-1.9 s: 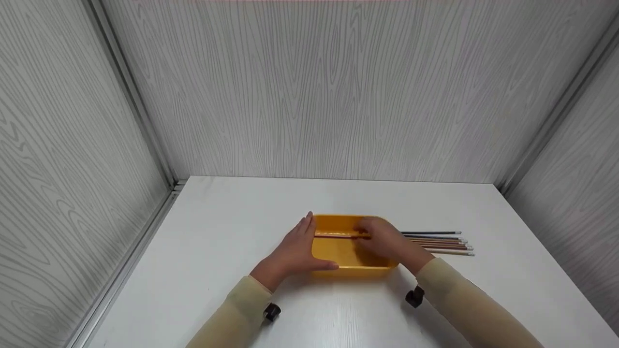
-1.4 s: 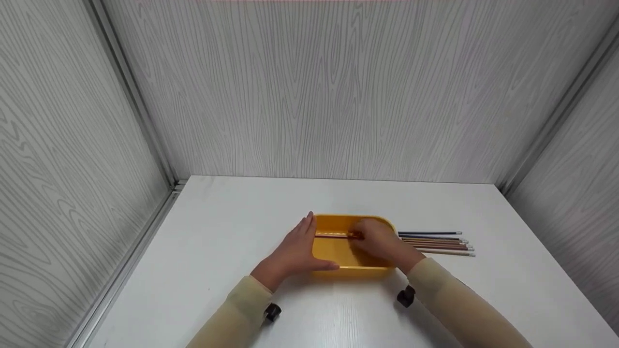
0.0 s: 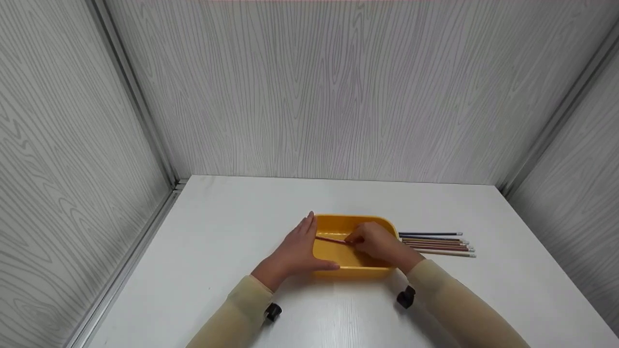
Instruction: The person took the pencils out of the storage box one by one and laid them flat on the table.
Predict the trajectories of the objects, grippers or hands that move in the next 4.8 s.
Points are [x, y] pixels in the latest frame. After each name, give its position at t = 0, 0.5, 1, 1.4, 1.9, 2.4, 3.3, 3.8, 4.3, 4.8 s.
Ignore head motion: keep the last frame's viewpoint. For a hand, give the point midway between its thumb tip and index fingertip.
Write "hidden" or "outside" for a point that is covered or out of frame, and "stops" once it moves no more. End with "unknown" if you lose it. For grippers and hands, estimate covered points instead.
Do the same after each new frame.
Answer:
red pencil with eraser tip: [344, 242] [346, 239] [348, 234] [360, 232] [378, 231] [400, 231] [434, 242] [439, 246] [440, 250] [441, 255]
right hand: [344, 239] [345, 238] [349, 233] [365, 231] [383, 229] [405, 229] [438, 238] [444, 242] [443, 247] [442, 249]

